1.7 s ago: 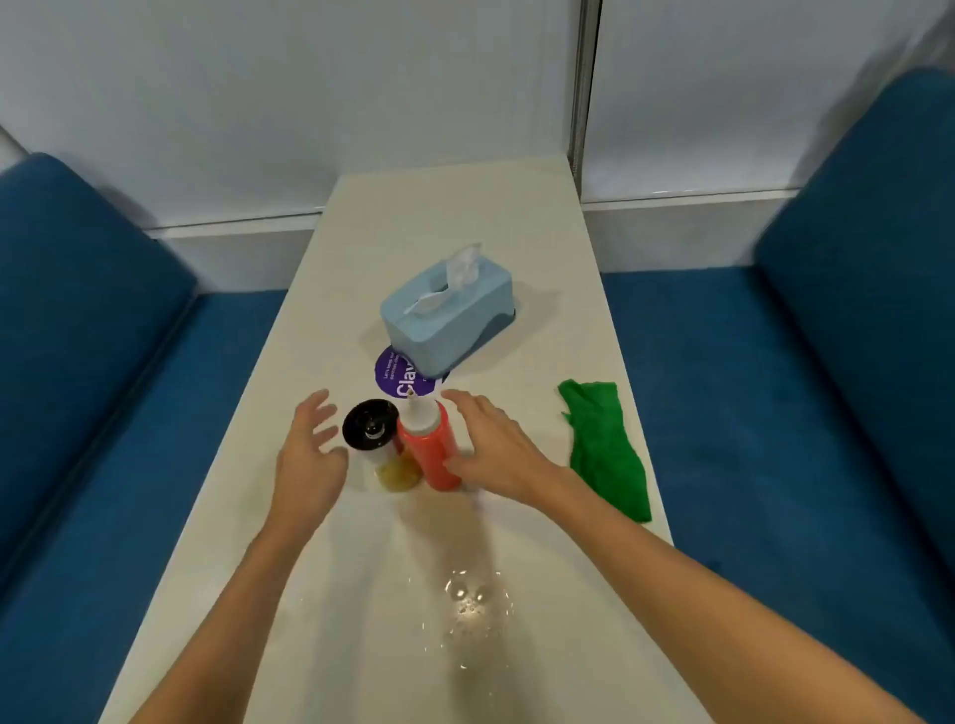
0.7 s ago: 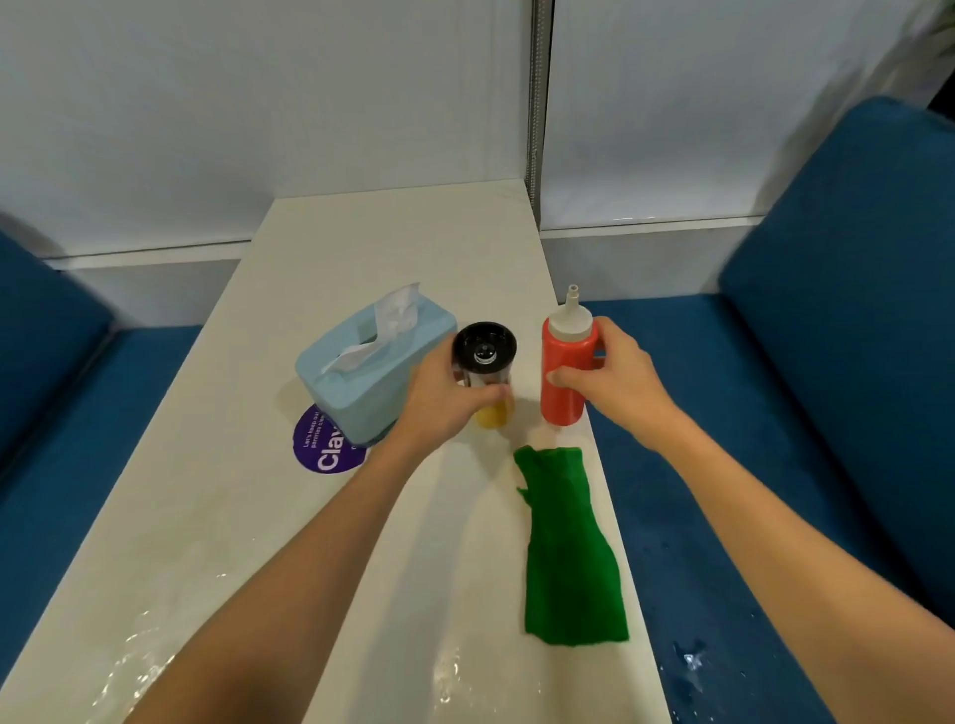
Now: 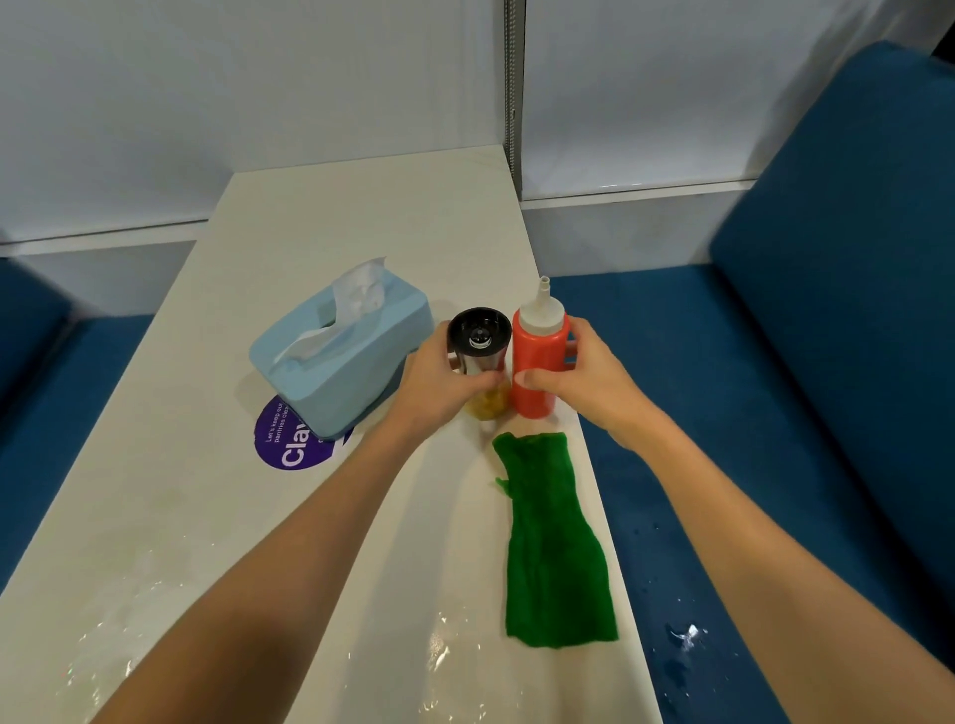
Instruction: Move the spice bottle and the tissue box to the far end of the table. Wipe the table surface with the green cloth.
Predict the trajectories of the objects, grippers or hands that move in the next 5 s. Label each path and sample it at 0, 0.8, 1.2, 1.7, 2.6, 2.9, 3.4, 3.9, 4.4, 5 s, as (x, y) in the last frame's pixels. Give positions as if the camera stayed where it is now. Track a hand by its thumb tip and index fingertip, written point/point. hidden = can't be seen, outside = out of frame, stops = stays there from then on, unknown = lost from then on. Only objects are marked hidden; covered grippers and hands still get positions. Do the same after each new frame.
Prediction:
green cloth: (554, 540) (537, 538) (468, 526) (413, 557) (388, 527) (456, 599) (390, 617) (351, 556) (505, 525) (521, 538)
left hand: (507, 379)/(478, 328) (525, 459)/(504, 460) (283, 528)/(274, 505) (253, 563)/(252, 513) (254, 562)/(252, 514) (252, 561)/(250, 514) (254, 564)/(249, 517) (254, 564)/(249, 515) (254, 561)/(250, 513) (258, 562)/(257, 511)
right hand: (516, 373)/(548, 318) (506, 540)/(543, 450) (438, 535)/(410, 495) (379, 554)/(372, 539) (348, 523)/(336, 476) (421, 601)/(397, 570) (358, 617)/(329, 571) (313, 549)/(302, 502) (465, 504)/(460, 458) (481, 514)/(474, 468)

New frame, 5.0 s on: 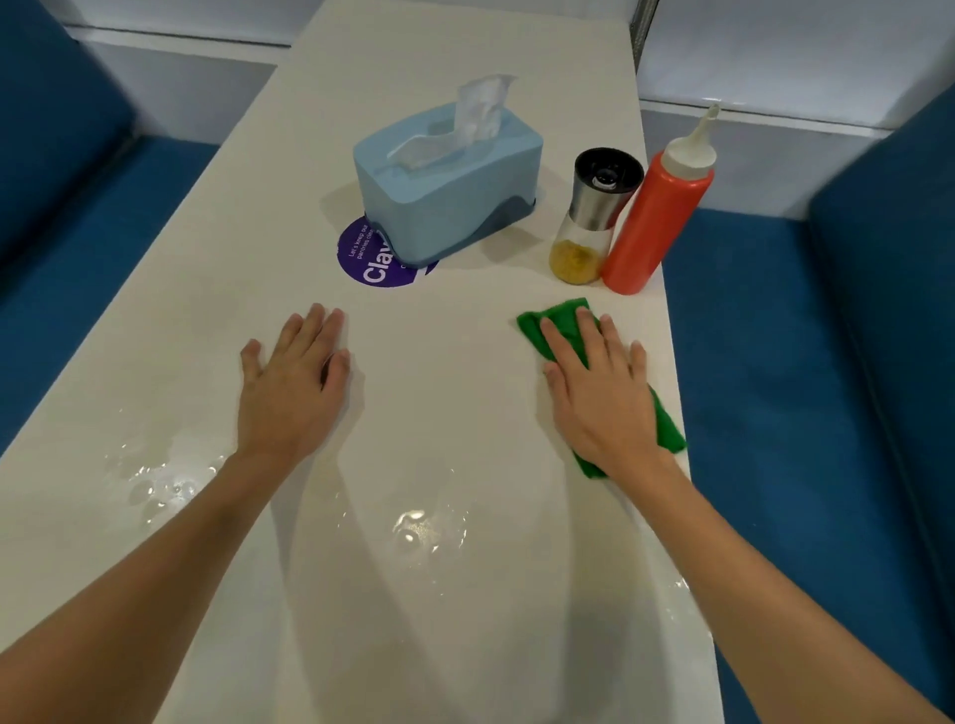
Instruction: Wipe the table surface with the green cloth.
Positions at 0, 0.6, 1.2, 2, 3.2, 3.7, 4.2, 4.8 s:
green cloth: (598, 387) (530, 394) (432, 414) (386, 323) (344, 351) (276, 323) (266, 272) (284, 266)
left hand: (337, 353)/(335, 314) (273, 359)/(274, 316) (175, 391)/(184, 346) (175, 389)/(183, 344) (138, 392)/(140, 342) (136, 391)/(137, 340) (139, 390)/(134, 336) (142, 386)/(93, 338)
right hand: (556, 363)/(553, 324) (475, 370)/(473, 350) (375, 391)/(361, 349) (328, 308)/(314, 275) (291, 341)/(270, 310) (216, 313)/(197, 286) (207, 259)/(191, 224) (223, 250)/(209, 217)

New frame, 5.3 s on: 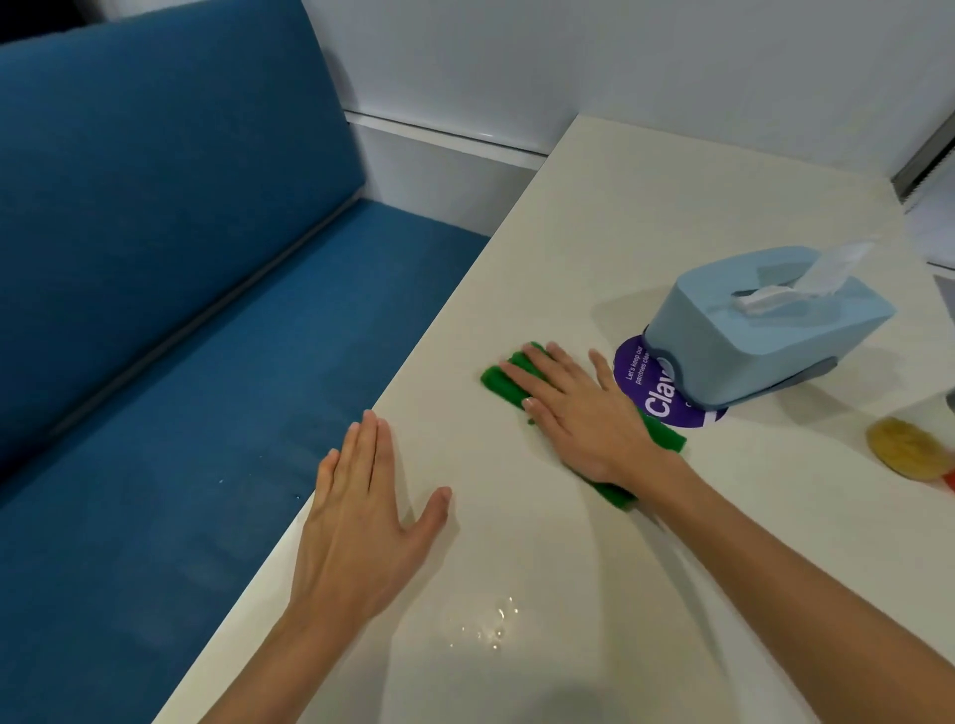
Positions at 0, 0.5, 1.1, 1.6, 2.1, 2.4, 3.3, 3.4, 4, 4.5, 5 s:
green cloth: (582, 422) (510, 395) (515, 461) (547, 425) (592, 446) (481, 463) (415, 425) (442, 403) (404, 407) (377, 483) (444, 502)
left hand: (440, 490)/(377, 413) (440, 477)/(378, 407) (414, 461)/(381, 411) (378, 496)/(376, 459) (380, 498)/(380, 449) (368, 494)/(370, 464) (470, 406)/(471, 363) (494, 379)/(485, 341) (447, 387)/(453, 345) (424, 471)/(459, 421) (493, 495)/(523, 443)
right hand: (534, 397)/(510, 358) (458, 372)/(435, 338) (457, 435)/(434, 395) (493, 388)/(500, 345) (538, 408)/(532, 365) (433, 412)/(434, 369) (627, 458)/(656, 416) stops

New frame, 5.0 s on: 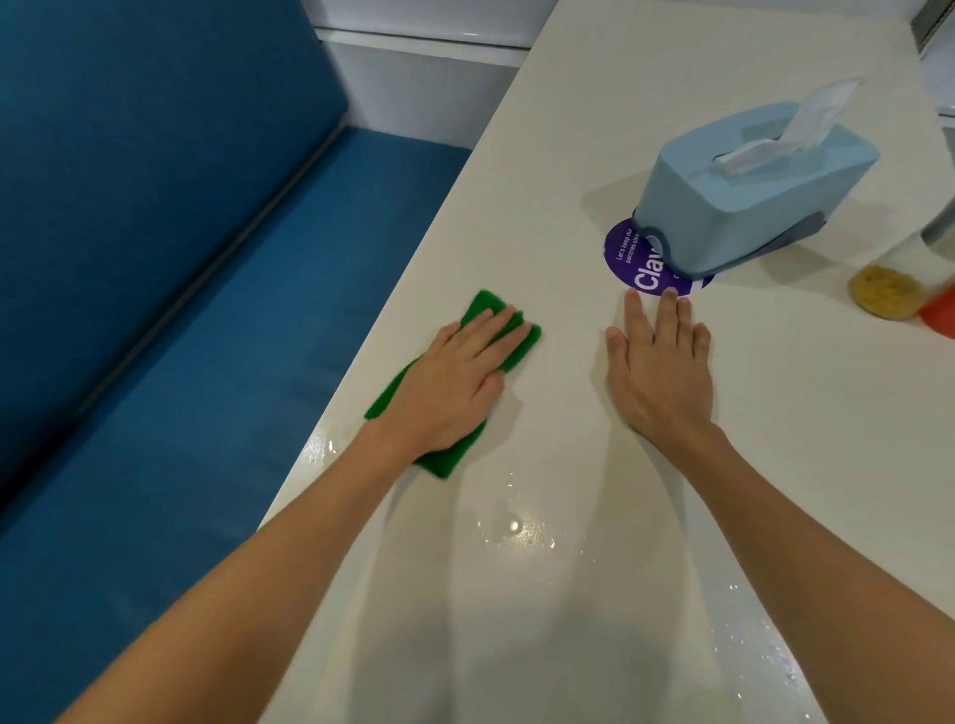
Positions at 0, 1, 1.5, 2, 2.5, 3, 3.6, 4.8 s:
green cloth: (454, 382) (395, 369) (562, 437) (584, 373) (480, 364) (516, 428) (513, 432) (519, 388)
left hand: (495, 370)/(520, 327) (434, 341)/(442, 295) (614, 423)/(634, 374) (646, 350)/(626, 308) (528, 336)/(521, 294) (569, 413)/(593, 364) (567, 421)/(589, 376) (565, 360)/(549, 318)
right hand: (620, 330)/(642, 292) (708, 363)/(718, 320) (723, 384)/(735, 337) (718, 382)/(730, 334) (723, 379)/(735, 330) (725, 383)/(736, 335) (728, 383)/(738, 336) (719, 381)/(727, 336)

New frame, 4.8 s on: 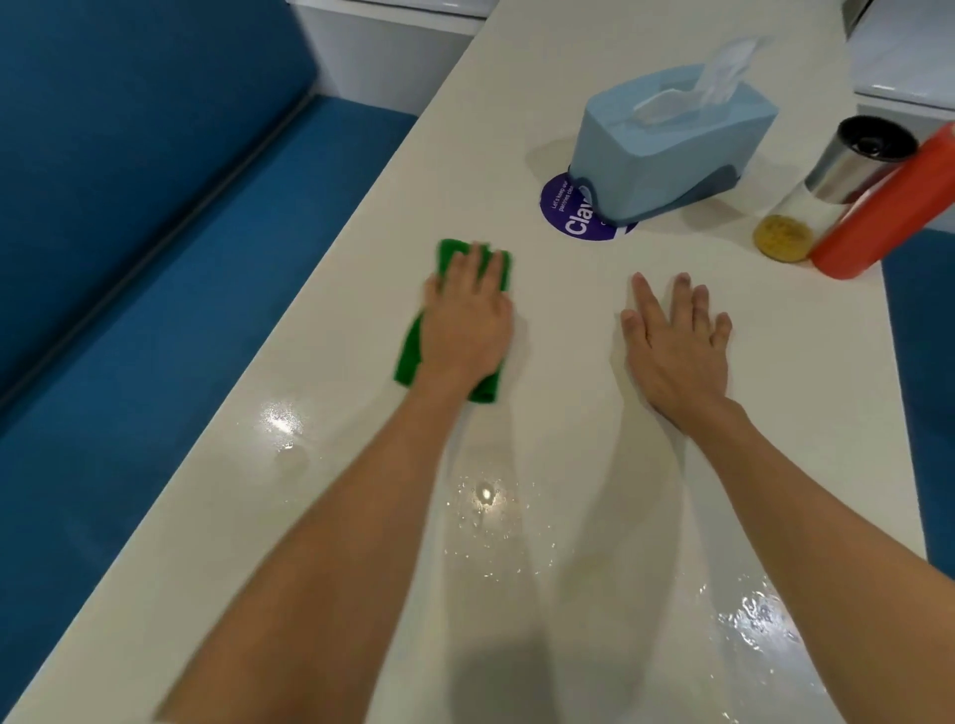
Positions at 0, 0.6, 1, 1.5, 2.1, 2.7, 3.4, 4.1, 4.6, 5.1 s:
green cloth: (457, 319) (459, 343) (613, 419) (660, 356) (754, 428) (737, 465) (809, 477) (855, 499) (780, 409) (838, 413)
left hand: (495, 290)/(487, 257) (501, 314)/(491, 271) (588, 352)/(600, 313) (515, 364)/(509, 324) (520, 366)/(508, 323) (515, 364)/(507, 322) (592, 380)/(579, 336) (597, 377)/(581, 332) (598, 377)/(582, 332) (539, 401)/(525, 350)
right hand: (633, 311)/(645, 274) (730, 367)/(732, 326) (664, 346)/(680, 309) (636, 318)/(635, 278) (726, 387)/(711, 339) (703, 433)/(672, 385) (760, 443)/(726, 393) (818, 468)/(773, 418) (736, 375)/(723, 326) (804, 379)/(786, 332)

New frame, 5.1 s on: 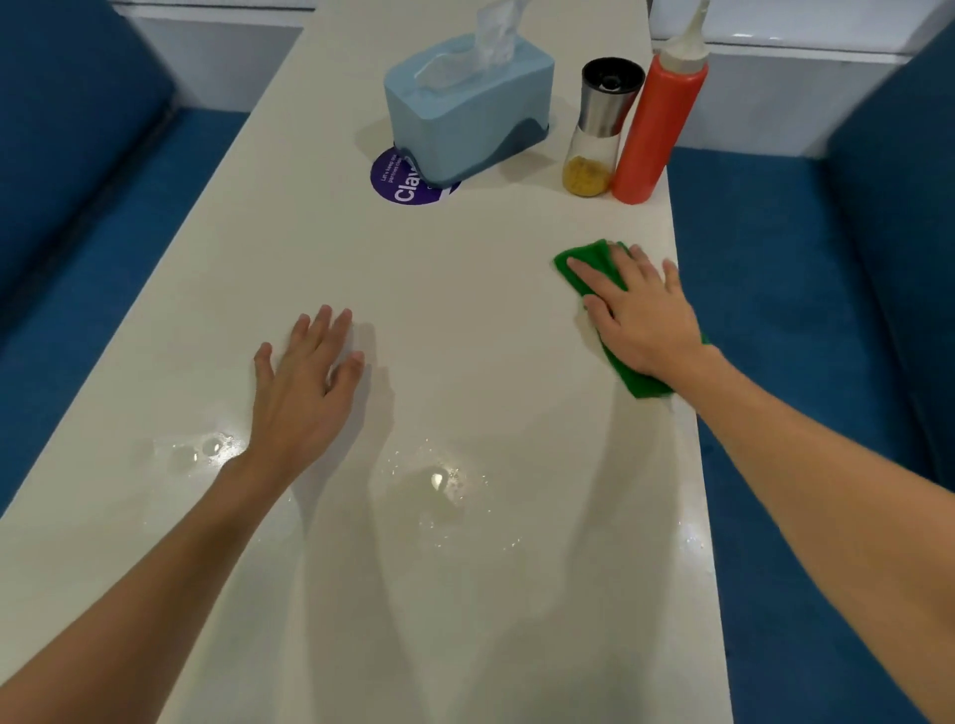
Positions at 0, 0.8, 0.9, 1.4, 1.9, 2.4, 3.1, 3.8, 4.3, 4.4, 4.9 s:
green cloth: (627, 318) (580, 329) (532, 340) (567, 377) (478, 455) (431, 352) (400, 345) (379, 351) (299, 401) (298, 425) (202, 376)
left hand: (353, 353)/(345, 312) (379, 383)/(376, 340) (376, 383)/(375, 340) (308, 397)/(307, 352) (307, 400)/(307, 356) (275, 391)/(281, 350) (243, 422)/(240, 381) (211, 417)/(208, 369) (311, 362)/(254, 336) (315, 389)/(282, 346) (223, 343)/(201, 308)
right hand: (594, 294)/(579, 258) (537, 303)/(529, 263) (484, 318)/(474, 276) (518, 362)/(491, 329) (431, 456)/(393, 428) (380, 337)/(359, 302) (348, 332)/(325, 299) (323, 334)/(311, 296) (345, 315)/(353, 271) (343, 330)/(357, 288) (339, 337)/(354, 290)

